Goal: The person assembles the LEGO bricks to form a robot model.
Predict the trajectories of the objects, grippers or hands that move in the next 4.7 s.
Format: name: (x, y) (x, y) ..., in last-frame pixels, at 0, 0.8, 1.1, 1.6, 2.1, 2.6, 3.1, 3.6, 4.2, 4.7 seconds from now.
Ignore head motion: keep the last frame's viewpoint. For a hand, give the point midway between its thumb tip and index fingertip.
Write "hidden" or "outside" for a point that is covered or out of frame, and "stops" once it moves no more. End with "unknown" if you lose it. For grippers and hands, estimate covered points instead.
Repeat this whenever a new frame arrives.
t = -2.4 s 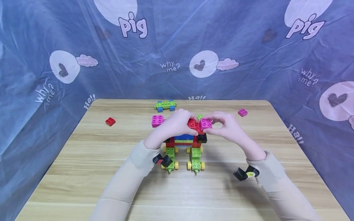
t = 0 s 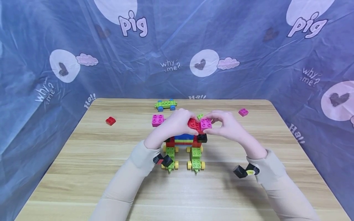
right hand: (207, 126) (219, 120) (232, 113) (246, 110) (251, 111) (251, 110) (251, 110) (249, 112) stops

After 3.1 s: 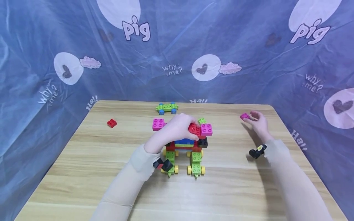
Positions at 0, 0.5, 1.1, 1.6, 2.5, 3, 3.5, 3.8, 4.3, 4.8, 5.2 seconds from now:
pink square brick: (244, 117) (245, 116) (245, 116) (245, 116) (245, 119) (244, 120) (235, 118) (230, 113) (221, 112) (215, 119) (214, 122)
left hand: (204, 134) (204, 134) (204, 134) (204, 134) (204, 134) (204, 133) (206, 132) (208, 131) (212, 129) stops
right hand: (253, 114) (251, 117) (250, 117) (250, 117) (250, 119) (248, 121) (240, 119) (234, 115) (226, 112) (220, 120) (219, 123)

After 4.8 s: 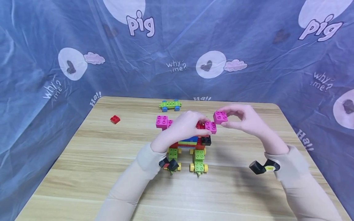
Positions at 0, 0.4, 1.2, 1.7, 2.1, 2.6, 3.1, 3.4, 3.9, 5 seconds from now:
right hand: (225, 118) (223, 122) (221, 124) (222, 125) (221, 125) (221, 125) (221, 125) (221, 126) (221, 126) (217, 125)

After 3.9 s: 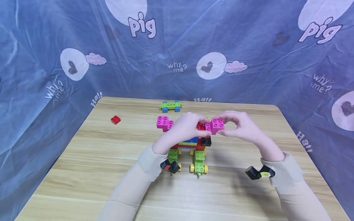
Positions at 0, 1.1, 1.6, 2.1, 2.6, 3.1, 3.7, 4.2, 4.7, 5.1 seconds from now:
left hand: (215, 129) (215, 128) (216, 128) (211, 126) (188, 113) (156, 110) (132, 114) (123, 112) (120, 116) (120, 118)

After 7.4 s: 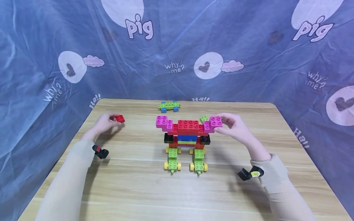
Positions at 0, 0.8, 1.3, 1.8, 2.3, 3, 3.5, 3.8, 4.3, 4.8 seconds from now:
red square brick: (119, 118) (141, 97) (160, 95) (176, 99) (186, 108) (190, 112) (190, 116) (190, 119) stops
left hand: (121, 119) (142, 97) (162, 95) (179, 99) (190, 109) (193, 113) (192, 117) (192, 119) (191, 121) (190, 121)
right hand: (218, 124) (219, 121) (218, 112) (209, 106) (200, 108) (198, 113) (197, 118) (196, 119) (196, 122) (196, 122)

